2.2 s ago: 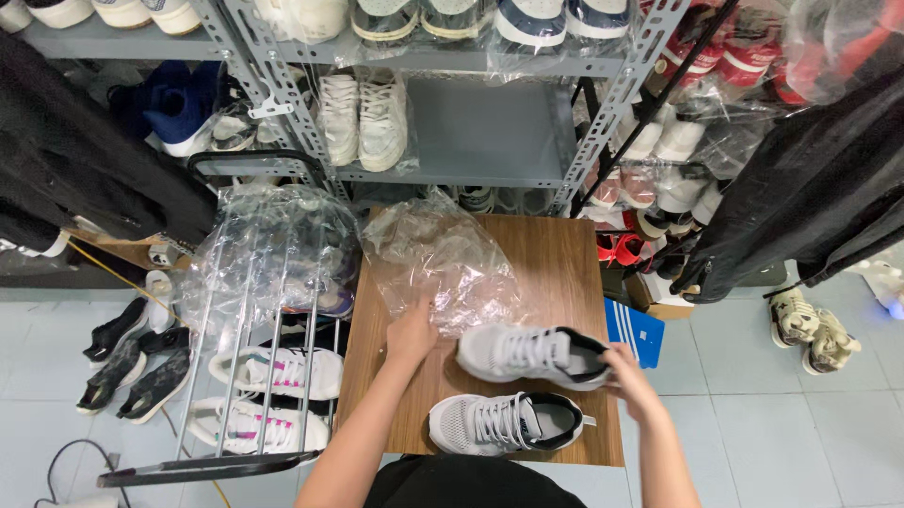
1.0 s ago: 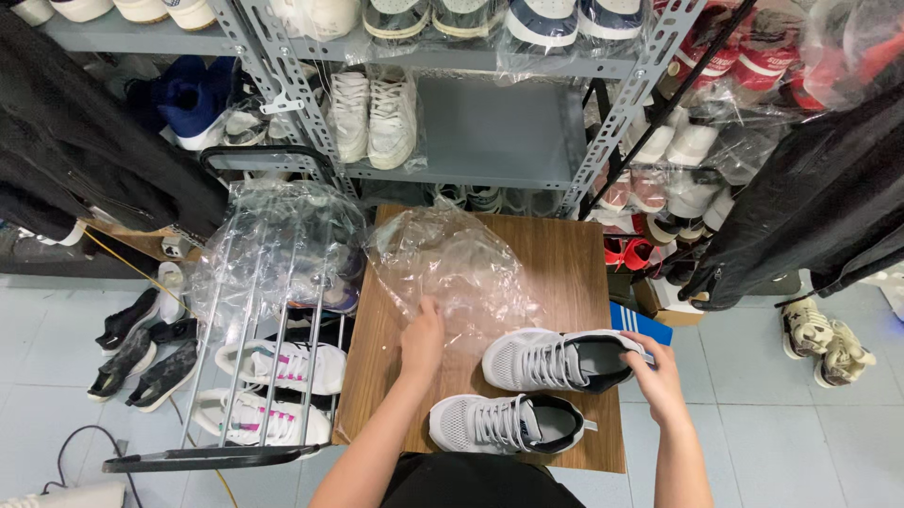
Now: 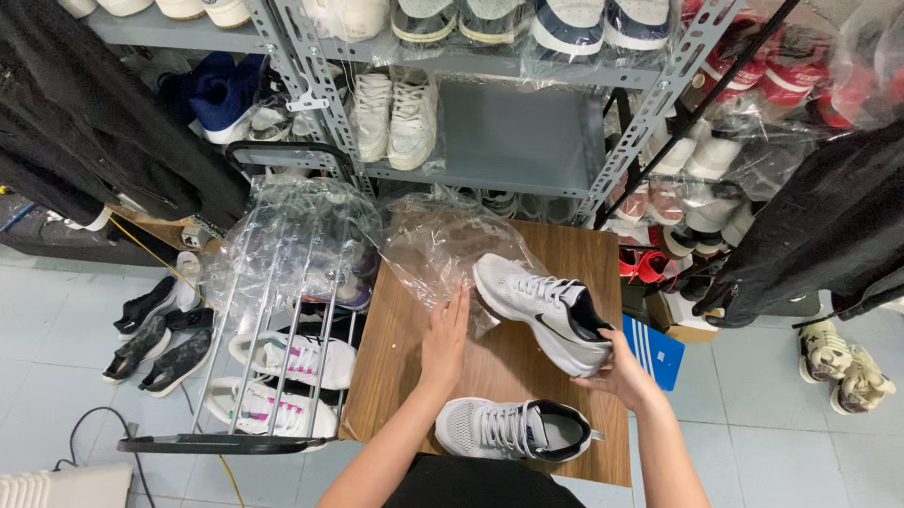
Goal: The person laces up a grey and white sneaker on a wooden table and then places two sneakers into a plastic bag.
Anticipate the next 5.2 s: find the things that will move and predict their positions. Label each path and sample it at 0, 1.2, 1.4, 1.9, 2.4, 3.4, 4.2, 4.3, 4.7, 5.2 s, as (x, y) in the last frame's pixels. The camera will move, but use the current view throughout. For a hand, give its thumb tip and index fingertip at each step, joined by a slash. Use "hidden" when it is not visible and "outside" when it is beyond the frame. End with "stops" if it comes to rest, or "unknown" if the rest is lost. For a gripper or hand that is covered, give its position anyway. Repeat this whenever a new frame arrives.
grey and white sneaker: (544, 310) (480, 281) (482, 270) (489, 248) (478, 249) stops
grey and white sneaker: (513, 429) (513, 429) (513, 429) (513, 429) (513, 429) (535, 408) (518, 371) (504, 359) (464, 307) (432, 280)
clear plastic bag: (455, 257) (449, 266) (452, 262) (463, 267) (467, 266) (466, 272) (465, 270) (467, 273) (463, 282) (456, 279)
left hand: (451, 336)/(462, 289) (483, 371)/(517, 332) (474, 379)/(518, 341) (463, 383)/(469, 340) (441, 341)/(426, 307) (435, 357)/(445, 317) (444, 367)/(450, 325) (446, 370)/(457, 327) (458, 370)/(473, 328) (463, 389)/(479, 348)
right hand: (607, 330)/(589, 341) (536, 306)/(519, 338) (525, 303)/(507, 313) (517, 289)/(528, 282) (502, 336)/(503, 318) (602, 414)/(585, 401) (572, 390)/(558, 401) (555, 377)/(543, 381) (504, 327)/(495, 339) (474, 301)/(470, 307)

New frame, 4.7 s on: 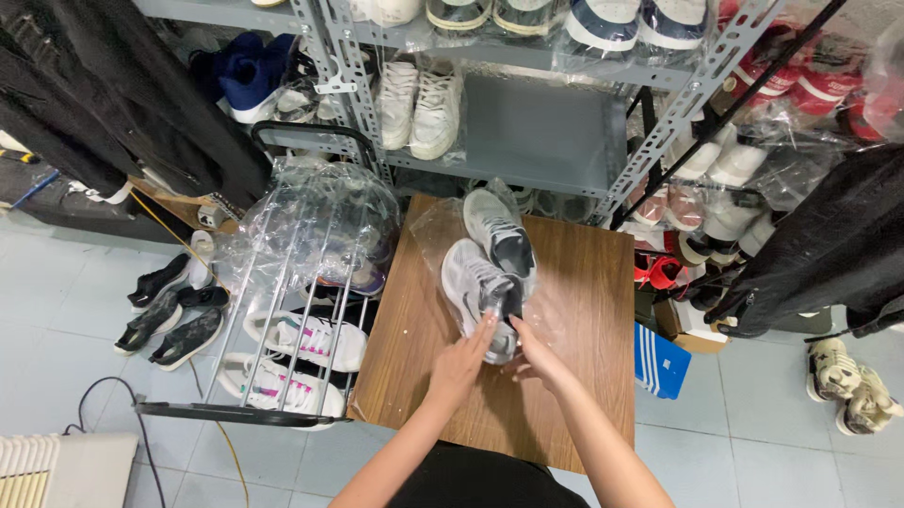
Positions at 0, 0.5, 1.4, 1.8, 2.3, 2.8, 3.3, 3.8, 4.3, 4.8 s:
grey and white sneaker: (500, 234) (500, 234) (483, 257) (488, 284) (483, 298) (492, 312) (499, 313) (473, 288) (477, 179) (477, 120)
grey and white sneaker: (479, 296) (448, 267) (453, 294) (492, 334) (514, 343) (538, 339) (553, 327) (529, 296) (533, 187) (524, 129)
clear plastic bag: (480, 271) (469, 268) (483, 287) (520, 312) (523, 312) (529, 308) (530, 304) (503, 277) (507, 167) (501, 119)
left hand: (469, 358)/(487, 317) (474, 377)/(493, 337) (488, 411)/(508, 388) (425, 345)/(418, 318) (457, 361)/(417, 327) (458, 352)/(453, 343) (480, 374)/(480, 359) (464, 366)/(453, 336) (468, 265)/(454, 242) (469, 203)/(457, 197)
right hand: (517, 319)/(507, 331) (488, 292)/(483, 297) (565, 357)/(556, 356) (668, 331)/(676, 327) (560, 385)/(548, 389) (543, 374)/(543, 375) (545, 380)/(554, 364) (529, 359)/(537, 340) (533, 257)/(540, 243) (526, 195)/(531, 193)

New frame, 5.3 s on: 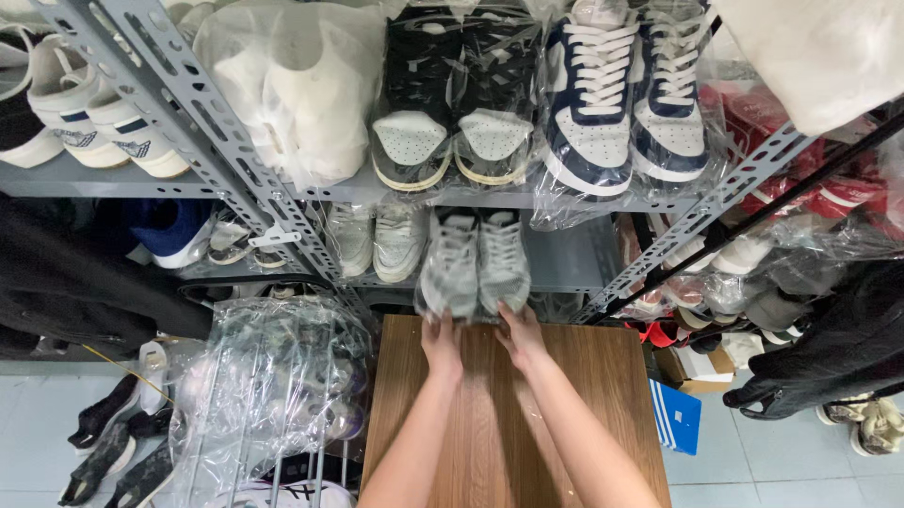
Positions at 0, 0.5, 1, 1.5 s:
grey and white sneaker: (451, 264) (459, 257) (492, 274) (492, 274)
grey and white sneaker: (503, 264) (510, 259) (541, 271) (541, 271)
clear plastic bag: (476, 264) (484, 259) (516, 275) (516, 275)
left hand: (447, 313)/(434, 307) (459, 317)/(457, 306) (449, 360)/(455, 342) outside/(240, 486)
right hand: (501, 304)/(512, 298) (504, 306)/(513, 305) (526, 380)/(517, 364) outside

